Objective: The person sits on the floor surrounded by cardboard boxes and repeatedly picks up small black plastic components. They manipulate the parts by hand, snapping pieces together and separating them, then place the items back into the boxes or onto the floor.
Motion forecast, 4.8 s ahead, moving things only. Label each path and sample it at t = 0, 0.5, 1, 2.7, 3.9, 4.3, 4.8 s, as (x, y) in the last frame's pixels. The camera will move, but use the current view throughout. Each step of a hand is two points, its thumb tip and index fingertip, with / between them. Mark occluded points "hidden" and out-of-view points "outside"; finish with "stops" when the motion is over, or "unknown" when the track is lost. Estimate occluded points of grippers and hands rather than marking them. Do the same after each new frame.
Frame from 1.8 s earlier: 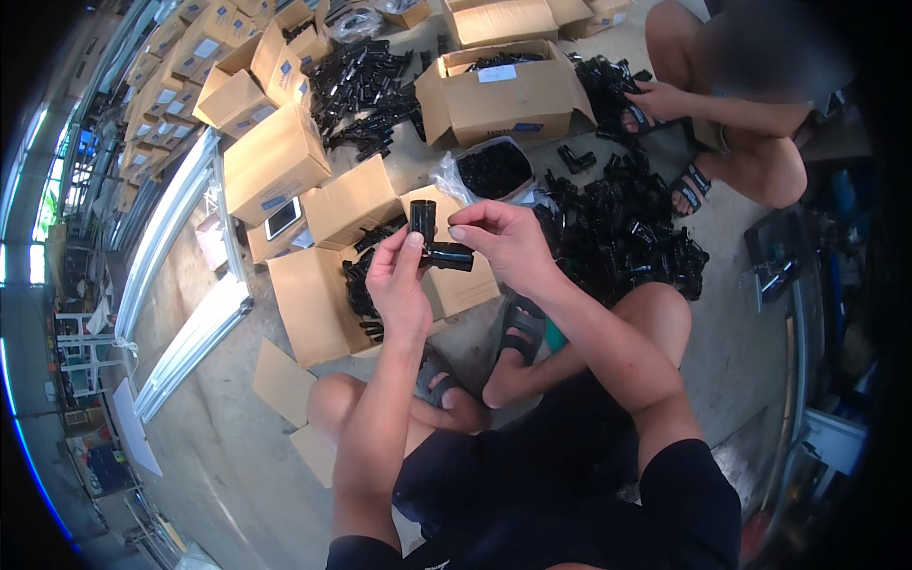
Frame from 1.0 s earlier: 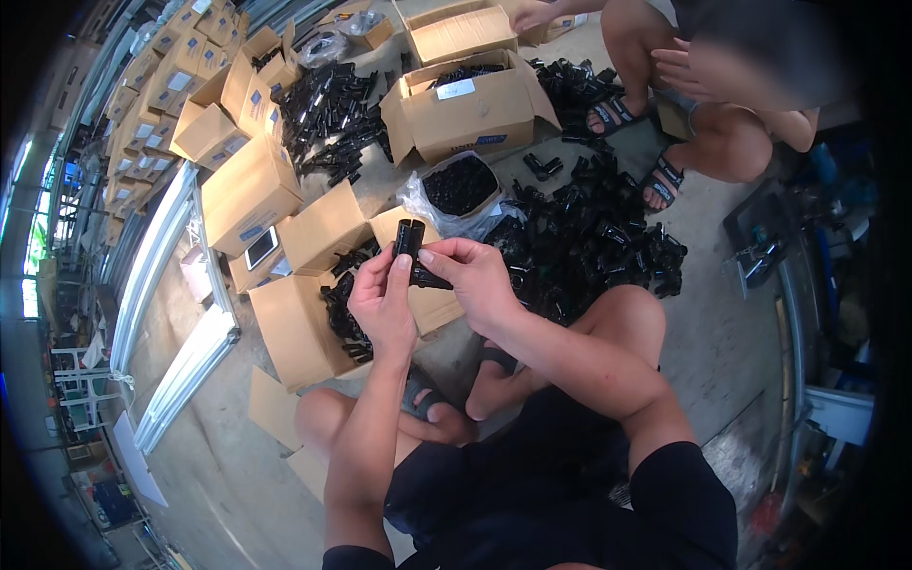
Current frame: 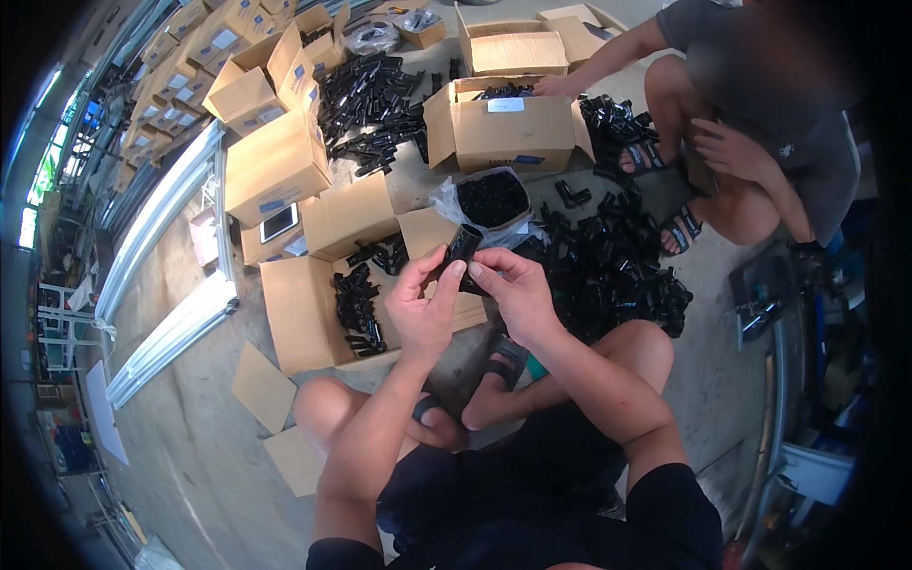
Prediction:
black elbow pipe connector: (460, 259) (463, 263) (461, 266) (440, 270) (452, 271) (464, 266) (465, 266)
left hand: (458, 268)/(446, 250) (457, 271)/(447, 253) (453, 274)/(442, 257) (413, 259)/(424, 250) (438, 268)/(435, 254) (453, 268)/(446, 255) (454, 268)/(450, 255)

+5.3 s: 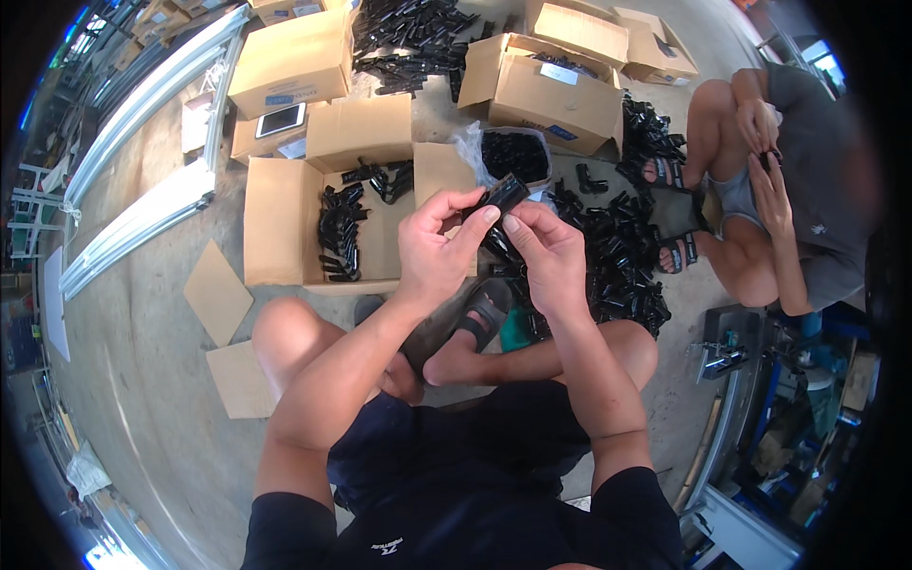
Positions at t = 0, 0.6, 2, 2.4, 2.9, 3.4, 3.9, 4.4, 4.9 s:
right hand: (510, 219)/(504, 219) (507, 220)/(505, 215) (508, 225)/(510, 218) (510, 226)/(511, 222) (513, 222)/(509, 222) (510, 222)/(509, 219) (512, 222)/(511, 221) (519, 221)/(517, 205) (493, 234)/(502, 198)

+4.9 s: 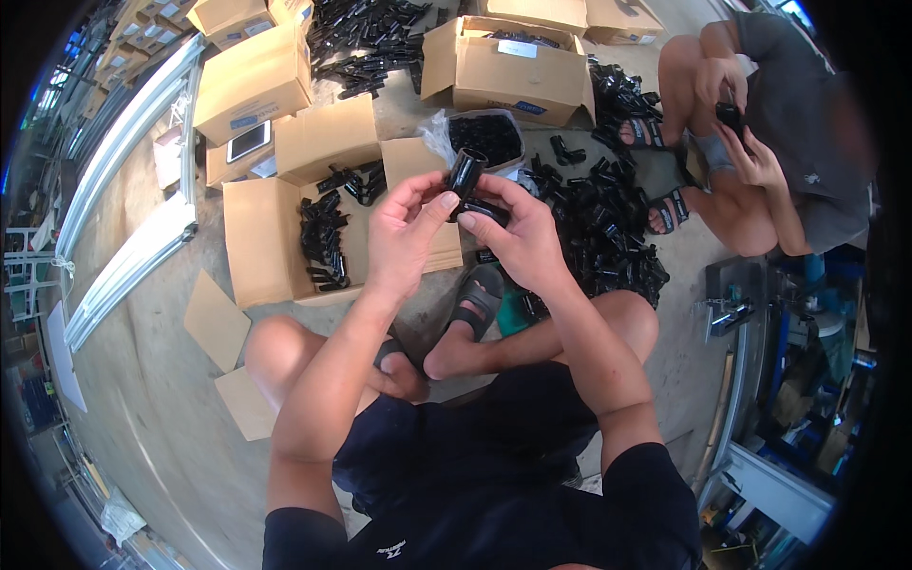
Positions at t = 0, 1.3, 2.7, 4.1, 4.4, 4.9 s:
left hand: (451, 196)/(448, 176) (461, 210)/(465, 176) (420, 213)/(412, 184) (341, 221)/(335, 214) (368, 216)/(367, 204) (260, 225)/(279, 230)
right hand: (464, 223)/(469, 184) (474, 218)/(477, 206) (549, 253)/(558, 241) (477, 304)/(484, 287) (476, 299)/(481, 281) (473, 287)/(476, 274)

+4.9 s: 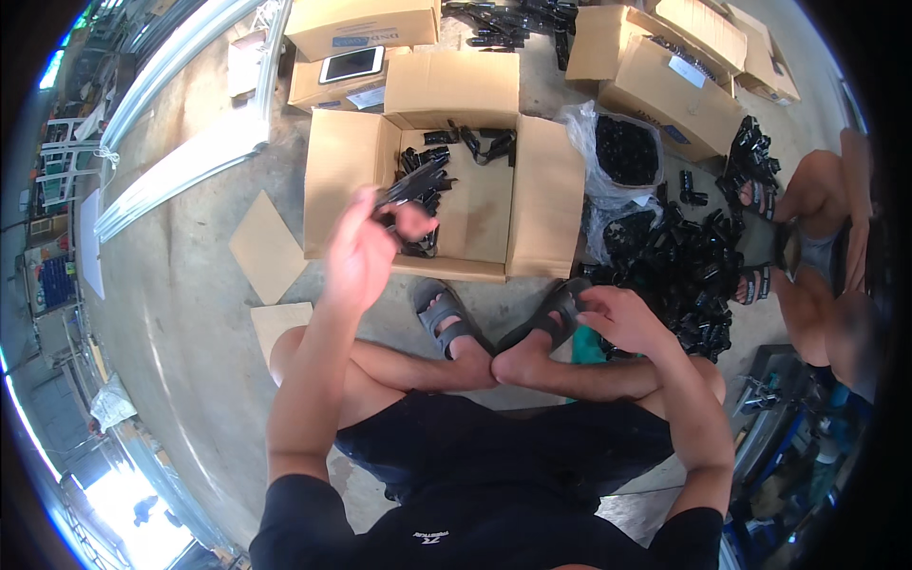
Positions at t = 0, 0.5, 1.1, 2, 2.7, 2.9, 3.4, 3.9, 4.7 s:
black elbow connector half: (403, 194) (362, 200) (455, 188) (586, 251) (589, 255) (593, 245) (593, 256) (591, 270) (588, 302)
black elbow connector half: hidden hidden (524, 207) (608, 291) (597, 263) (605, 266) (603, 272) (600, 276) (596, 301)
left hand: (366, 190)/(392, 203) (313, 188)/(374, 195) (427, 178)/(465, 179) (574, 280)/(594, 249) (582, 279)/(594, 239) (583, 278)/(596, 236) (583, 285)/(590, 240) (586, 294)/(589, 247) (584, 318)/(588, 281)
right hand: (582, 317)/(585, 300) (446, 199)/(450, 183) (529, 211)/(520, 201) (624, 331)/(625, 282) (599, 303)/(601, 269) (610, 304)/(622, 271) (613, 312)/(629, 287) (613, 314)/(624, 292) (612, 305)/(612, 261)

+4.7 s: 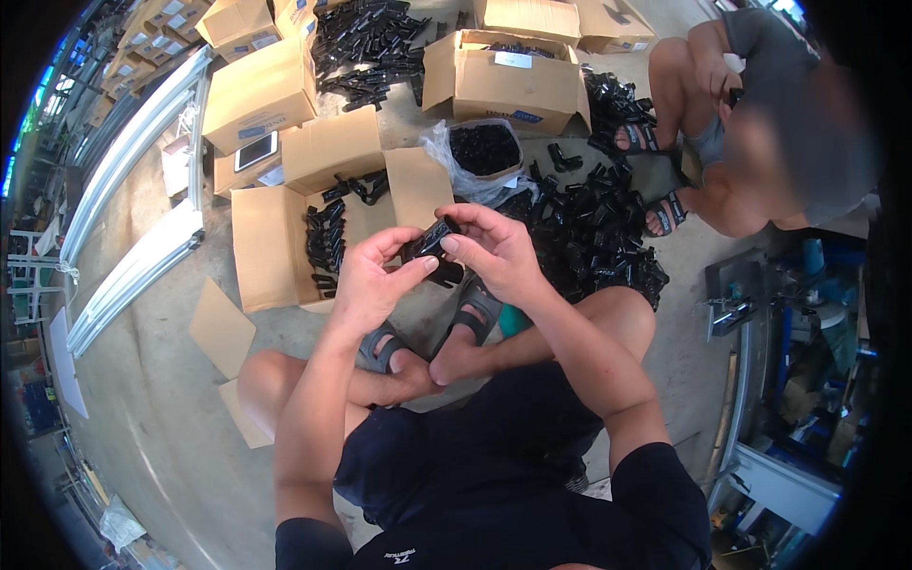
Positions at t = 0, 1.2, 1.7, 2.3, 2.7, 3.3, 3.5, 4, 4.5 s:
black elbow connector half: (432, 249) (367, 210) (326, 224) (331, 242) (322, 246) (360, 244) (359, 241) (354, 245) (334, 229)
black elbow connector half: (437, 247) (370, 204) (329, 216) (334, 237) (323, 243) (365, 240) (365, 237) (360, 246) (339, 229)
left hand: (431, 261)/(429, 236) (375, 224)/(356, 198) (338, 236)/(307, 210) (340, 263)/(308, 242) (335, 259)/(307, 237) (365, 263)/(355, 225) (360, 259)/(344, 222) (334, 242)/(337, 219) (310, 219)/(318, 208)
right hand: (448, 242)/(440, 213) (471, 161)/(474, 154) (411, 169)/(405, 148) (350, 262)/(328, 255) (338, 254)/(311, 230) (378, 244)/(365, 202) (376, 241)/(365, 201) (426, 145)/(426, 135) (504, 228)/(506, 226)

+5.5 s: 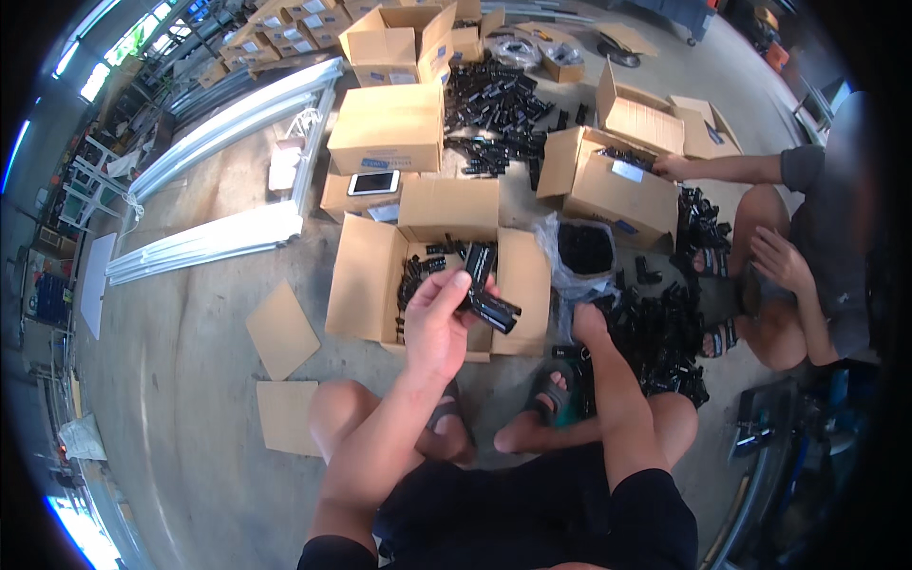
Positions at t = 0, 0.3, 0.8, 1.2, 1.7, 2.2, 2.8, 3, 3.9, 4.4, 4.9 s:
black elbow connector half: (480, 288) (485, 286) (512, 290) (530, 288) (529, 288) (532, 289) (536, 292) (533, 291) (518, 292) (519, 286) (530, 294)
black elbow connector half: (484, 288) (489, 286) (516, 291) (534, 289) (533, 288) (536, 289) (540, 292) (537, 291) (521, 294) (522, 287) (534, 295)
left hand: (460, 276)/(469, 268) (463, 273)/(471, 263) (498, 288)/(495, 270) (523, 290)/(514, 269) (525, 293)/(516, 274) (525, 295)/(516, 275) (529, 301)/(522, 280) (528, 300)/(521, 279) (512, 295)/(507, 276) (508, 293)/(504, 276) (519, 295)/(513, 279)
right hand: (579, 315)/(579, 317) (568, 254)/(565, 248) (537, 294)/(536, 281) (545, 291)/(543, 284) (541, 297)/(537, 289) (543, 297)/(537, 296) (549, 301)/(544, 304) (546, 301)/(542, 302) (533, 299)/(526, 294) (535, 301)/(529, 303) (542, 302)/(537, 302)

